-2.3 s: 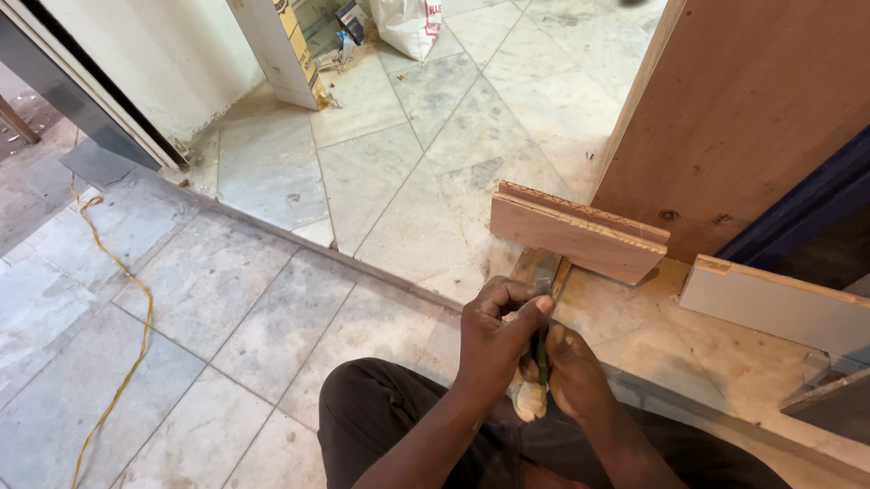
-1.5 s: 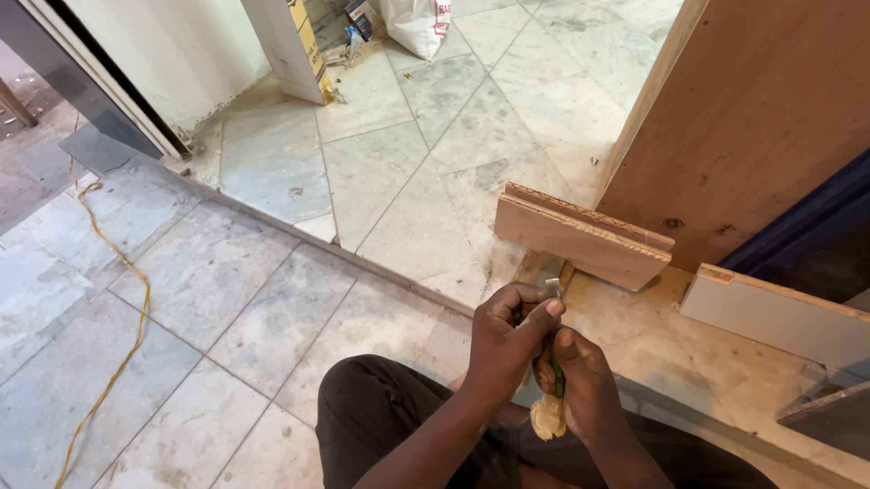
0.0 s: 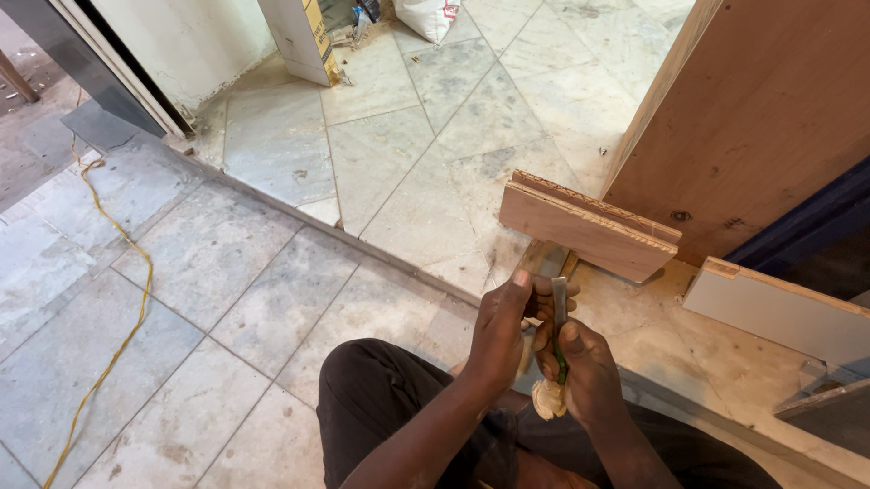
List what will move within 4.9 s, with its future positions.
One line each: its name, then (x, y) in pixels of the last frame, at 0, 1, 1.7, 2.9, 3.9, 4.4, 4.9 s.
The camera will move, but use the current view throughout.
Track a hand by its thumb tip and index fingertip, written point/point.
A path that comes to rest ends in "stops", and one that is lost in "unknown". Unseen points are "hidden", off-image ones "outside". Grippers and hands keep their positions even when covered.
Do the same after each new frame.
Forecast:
chisel with green, cloth-wrapped handle: (559, 357) (614, 326) (628, 319) (625, 295) (624, 295) (625, 294) (622, 313)
left hand: (516, 272)/(567, 290) (552, 335)/(554, 319) (583, 310)/(585, 307) (639, 309)/(631, 288) (641, 312)/(623, 299) (640, 310)/(624, 298) (637, 325)/(620, 310)
right hand: (574, 326)/(538, 346) (590, 322)/(600, 313) (633, 344)/(640, 321) (694, 263)/(677, 278) (677, 262)/(675, 275) (675, 261)/(677, 275) (677, 281)/(678, 296)

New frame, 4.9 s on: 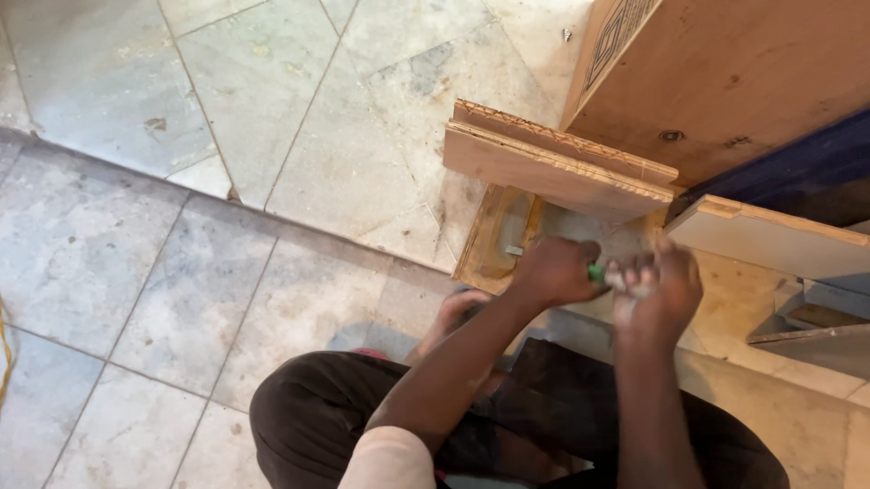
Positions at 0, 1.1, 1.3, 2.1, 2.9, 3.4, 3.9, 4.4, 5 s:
chisel with green, cloth-wrapped handle: (594, 273) (575, 304) (570, 303) (567, 319) (571, 294) (570, 260) (569, 290) (569, 272) (567, 300)
left hand: (610, 282)/(588, 259) (590, 321)/(577, 294) (587, 316)/(571, 291) (583, 325)/(573, 293) (586, 303)/(566, 284) (586, 278)/(568, 255) (587, 294)/(572, 274) (582, 290)/(569, 262) (584, 302)/(565, 287)
right hand: (665, 240)/(665, 260) (624, 291)/(621, 301) (621, 289)/(618, 302) (617, 292)/(616, 304) (620, 278)/(614, 291) (613, 244)/(610, 258) (613, 269)/(606, 284) (613, 259)/(613, 274) (614, 281)/(608, 297)

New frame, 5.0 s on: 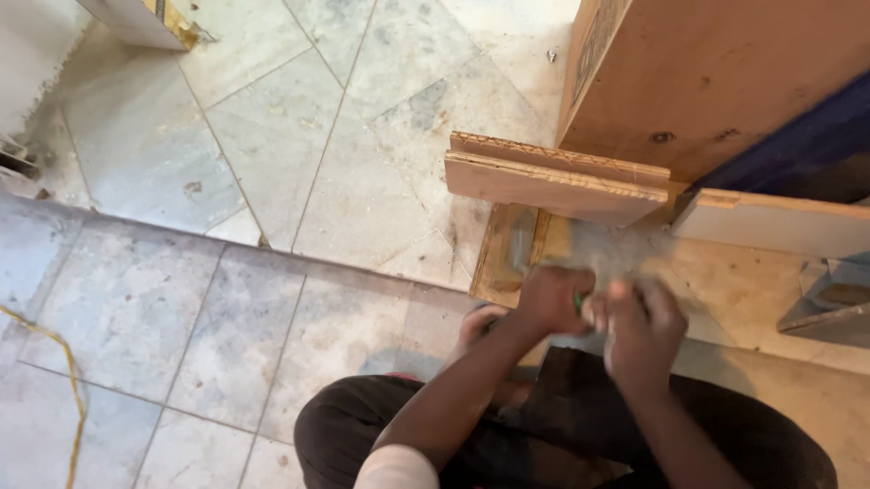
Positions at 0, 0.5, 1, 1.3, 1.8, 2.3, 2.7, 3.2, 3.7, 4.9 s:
chisel with green, cloth-wrapped handle: (579, 302) (582, 282) (582, 296) (582, 298) (579, 282) (583, 259) (582, 268) (580, 314) (583, 270) (583, 280)
left hand: (599, 303)/(579, 290) (602, 304)/(585, 287) (606, 308)/(584, 287) (601, 312)/(584, 286) (604, 302)/(585, 280) (608, 290)/(593, 261) (605, 292)/(588, 268) (601, 314)/(590, 286) (606, 293)/(584, 272) (605, 301)/(585, 278)
right hand: (616, 277)/(615, 294) (624, 266)/(622, 283) (624, 277)/(621, 285) (622, 276)/(620, 287) (619, 263)/(617, 275) (620, 243)/(622, 259) (620, 252)/(620, 267) (621, 284)/(618, 295) (624, 262)/(621, 277) (625, 264)/(625, 282)

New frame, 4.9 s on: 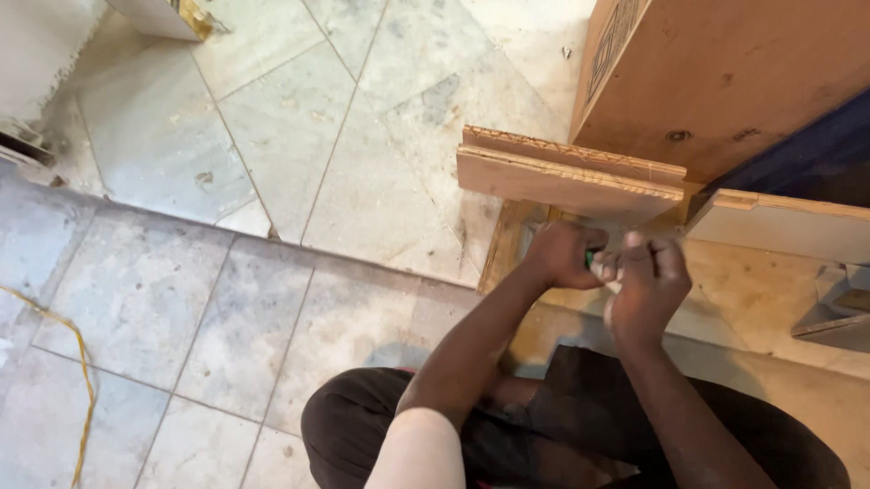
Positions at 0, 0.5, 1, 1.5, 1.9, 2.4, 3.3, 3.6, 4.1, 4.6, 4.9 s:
chisel with green, cloth-wrapped handle: (590, 258) (587, 288) (583, 278) (592, 256) (588, 238) (583, 271) (586, 272) (584, 292) (582, 278) (580, 248) (574, 294)
left hand: (612, 281)/(592, 258) (604, 308)/(596, 272) (597, 299)/(587, 277) (611, 279)/(590, 256) (607, 266)/(592, 240) (600, 295)/(593, 264) (597, 293)/(590, 269) (602, 304)/(595, 279) (601, 294)/(590, 264) (602, 276)/(580, 250) (590, 311)/(580, 280)
right hand: (634, 241)/(633, 259) (622, 267)/(624, 287) (622, 264)/(618, 280) (631, 237)/(628, 253) (625, 223)/(624, 238) (624, 252)/(617, 265) (622, 257)/(615, 269) (625, 267)/(618, 277) (621, 262)/(615, 278) (620, 237)/(616, 251) (612, 281)/(605, 294)

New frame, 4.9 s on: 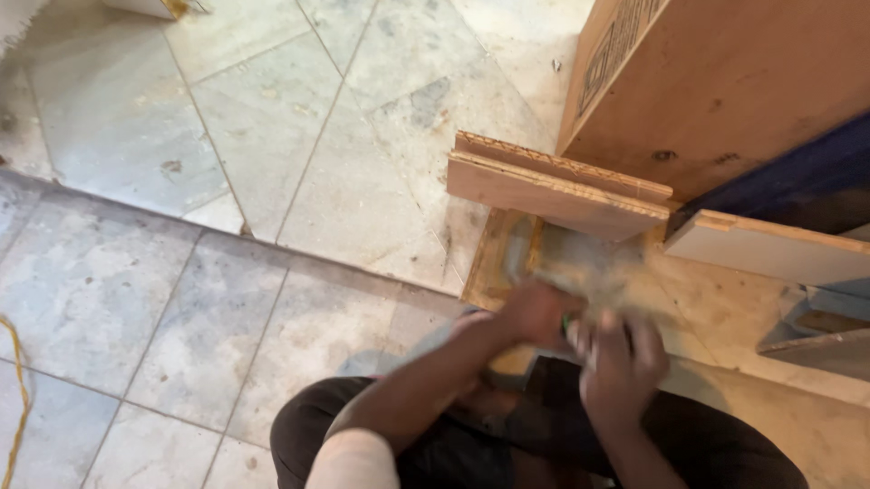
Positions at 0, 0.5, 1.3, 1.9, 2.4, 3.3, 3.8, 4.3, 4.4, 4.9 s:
chisel with green, cloth-wrapped handle: (567, 325) (576, 282) (572, 393) outside (578, 480) (582, 474) (619, 459) (619, 475) (619, 478) (581, 344)
left hand: (580, 341)/(571, 310) (595, 305)/(579, 279) (560, 397)/(565, 389) (581, 479)/(586, 425) (587, 479)/(585, 420) (583, 461)/(581, 414) (558, 431)/(559, 385) (555, 428)/(564, 388) (556, 428)/(565, 387) (527, 341)/(525, 323)
right hand: (608, 315)/(601, 328) (624, 269)/(619, 282) (637, 348)/(608, 343) (607, 460)/(563, 456) (598, 435)/(556, 440) (601, 432)/(553, 432) (581, 438)/(592, 413) (593, 461)/(607, 437) (594, 463)/(608, 439) (565, 345)/(571, 330)

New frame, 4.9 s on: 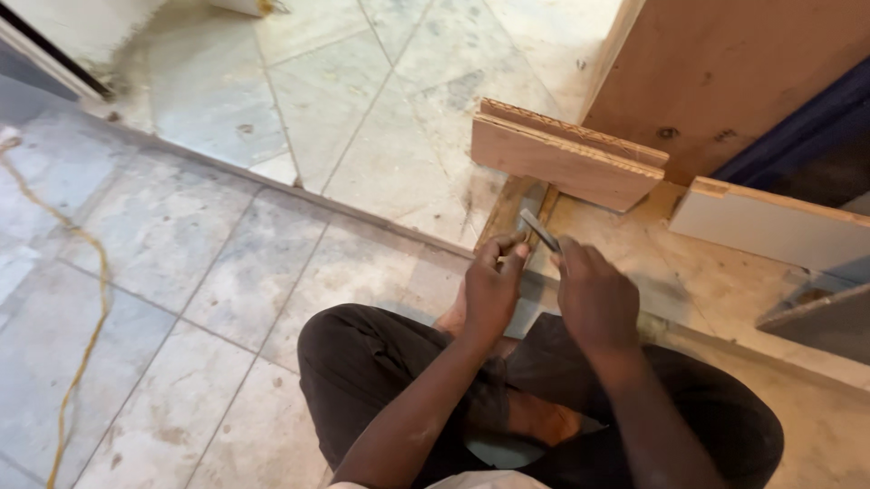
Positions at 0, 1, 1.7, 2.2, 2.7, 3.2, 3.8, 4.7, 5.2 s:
chisel with green, cloth-wrapped handle: (571, 261) (587, 229) (589, 232) (602, 256) (597, 232) (602, 251) (602, 253) (600, 246) (605, 215)
left hand: (526, 254)/(526, 244) (529, 238)/(545, 194) (542, 253)/(543, 209) (543, 279)/(553, 218) (546, 255)/(551, 211) (545, 277)/(547, 218) (547, 282)/(555, 222) (553, 269)/(554, 215) (556, 259)/(553, 208)
right hand: (557, 260)/(563, 249) (558, 220)/(564, 223) (561, 240)/(565, 241) (567, 241)/(569, 240) (570, 235)/(572, 238) (561, 243)/(565, 243) (563, 247)/(566, 249) (565, 254)/(568, 248) (562, 234)/(564, 235)

